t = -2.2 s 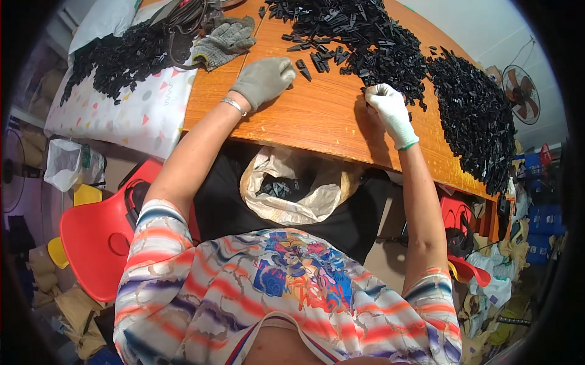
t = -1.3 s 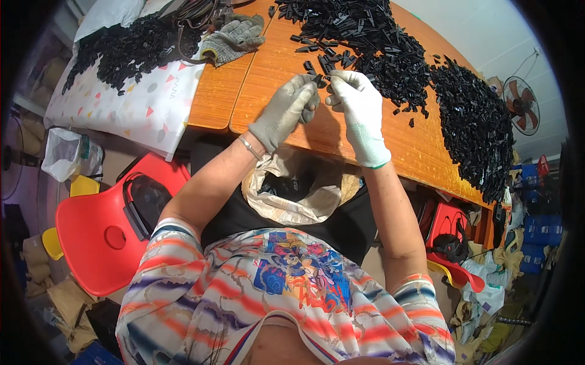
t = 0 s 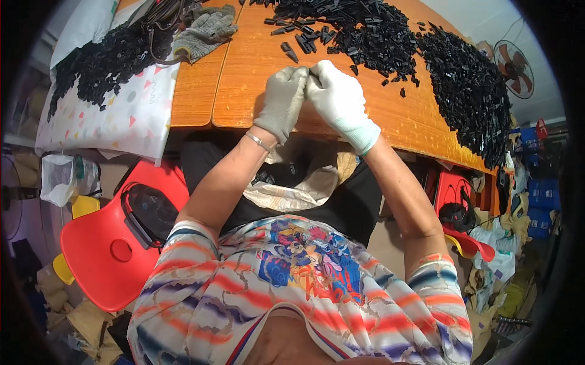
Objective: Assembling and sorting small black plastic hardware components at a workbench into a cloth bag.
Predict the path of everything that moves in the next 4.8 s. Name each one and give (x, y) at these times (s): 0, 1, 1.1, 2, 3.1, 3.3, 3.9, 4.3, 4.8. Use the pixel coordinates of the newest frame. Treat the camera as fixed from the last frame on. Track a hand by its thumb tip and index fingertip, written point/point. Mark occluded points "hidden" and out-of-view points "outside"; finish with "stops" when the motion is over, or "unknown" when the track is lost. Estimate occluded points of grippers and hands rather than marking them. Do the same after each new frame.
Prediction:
long black plastic clip: (290, 52) (290, 52) (290, 52) (294, 57) (296, 67) (298, 69) (304, 67) (306, 68) (310, 71)
small black plastic insert: (355, 69) (355, 69) (355, 69) (346, 79) (306, 75) (305, 77) (315, 59) (307, 63) hidden
left hand: (306, 67)/(312, 80) (290, 148)/(294, 128) (286, 146)/(290, 128) (290, 60)/(286, 57) (296, 72)/(299, 67) (298, 74)/(299, 69) (296, 70)/(310, 73) (300, 73)/(306, 80) (304, 72)/(308, 82)
right hand: (309, 76)/(315, 76) (347, 90)/(347, 97) (354, 80)/(354, 90) (349, 74)/(349, 78) (318, 72)/(310, 73) (313, 77)/(308, 78) (320, 61)/(318, 59) (313, 65)/(314, 61) (308, 75)/(313, 69)

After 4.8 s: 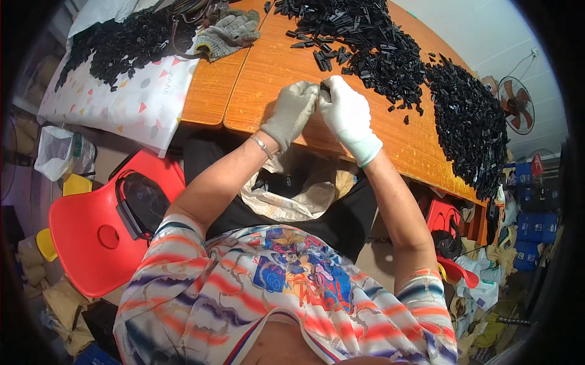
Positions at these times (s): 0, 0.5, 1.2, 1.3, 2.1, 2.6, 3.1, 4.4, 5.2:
long black plastic clip: (323, 86) (326, 89) (329, 110) hidden hidden hidden hidden hidden hidden
long black plastic clip: (319, 61) (319, 61) (319, 61) (319, 61) hidden hidden (321, 77) (316, 80) (323, 80)
small black plastic insert: (391, 108) (391, 108) (391, 108) (391, 108) (390, 102) (357, 110) (334, 104) (318, 93) (330, 75)
left hand: (318, 87)/(320, 97) (323, 82)/(324, 96) (319, 113)/(324, 123) (315, 126)/(320, 135) (321, 57)/(321, 54) (317, 72)/(312, 68) (318, 78)/(309, 72) (310, 77)/(326, 78) (319, 83)/(326, 90)
right hand: (321, 90)/(326, 85) (329, 89)/(332, 90) (330, 110)/(324, 117) (328, 119)/(323, 125) (387, 105)/(389, 104) (357, 114)/(353, 110) (339, 106)/(333, 106) (322, 98)/(318, 92) (333, 80)/(332, 73)

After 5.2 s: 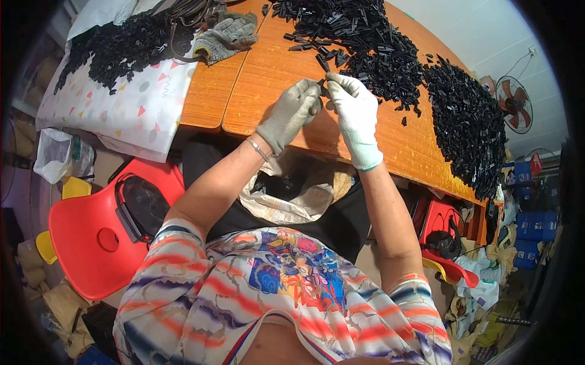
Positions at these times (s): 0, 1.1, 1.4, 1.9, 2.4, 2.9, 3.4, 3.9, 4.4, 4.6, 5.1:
long black plastic clip: (321, 83) (325, 87) (328, 90) (333, 93) (330, 104) hidden hidden hidden hidden hidden hidden
long black plastic clip: (323, 63) (323, 63) (323, 63) (323, 63) (323, 63) (323, 63) (324, 65) (314, 81) (313, 81) (314, 73) (321, 78)
small black plastic insert: (377, 100) (377, 100) (377, 100) (377, 100) (377, 100) (377, 100) (375, 97) (348, 107) (343, 98) (339, 92) (328, 81)
left hand: (317, 87)/(323, 93) (322, 90)/(325, 95) (319, 94)/(320, 101) (329, 91)/(331, 101) (325, 105)/(326, 107) (300, 99)/(303, 90) (322, 59)/(321, 60) (309, 77)/(308, 71) (309, 80)/(307, 73) (308, 77)/(302, 71) (318, 90)/(319, 80)
right hand: (331, 83)/(329, 76) (328, 88)/(328, 81) (324, 95)/(329, 95) (340, 91)/(339, 90) (336, 103)/(327, 107) (382, 95)/(386, 105) (373, 95)/(376, 103) (356, 100)/(357, 105) (342, 100)/(342, 97) (344, 94)/(341, 97) (334, 76)/(330, 78)

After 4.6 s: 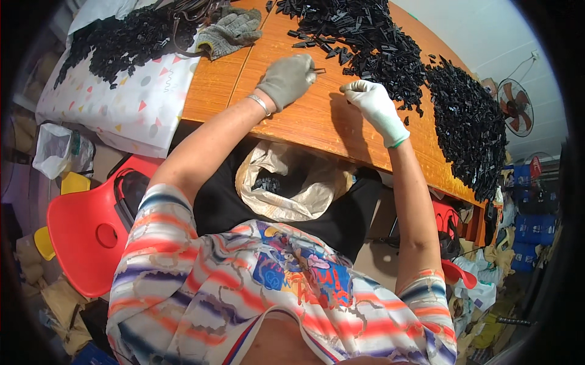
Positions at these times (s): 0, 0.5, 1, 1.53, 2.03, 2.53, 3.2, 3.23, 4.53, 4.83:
long black plastic clip: (318, 70) (326, 76) (331, 83) (328, 79) (329, 80) (334, 82) (341, 85) (337, 89) hidden hidden
small black plastic insert: (345, 90) (335, 78) (337, 77) (341, 75) (335, 75) hidden hidden hidden hidden hidden
left hand: (313, 74)/(306, 68) (322, 88)/(323, 78) (325, 79)/(337, 79) (322, 83)/(331, 84) (324, 85)/(328, 88) (325, 84)/(327, 92) (335, 89)/(337, 93) (333, 90)/(335, 93) (335, 55)/(336, 51) (319, 59)/(320, 55)
right hand: (348, 92)/(345, 95) (339, 74)/(334, 76) (339, 77)/(337, 71) (345, 79)/(343, 73) (339, 79)/(338, 74) (331, 84)/(334, 80) (345, 87)/(344, 85) (347, 88)/(344, 87) (339, 73)/(348, 76) (346, 86)/(351, 85)

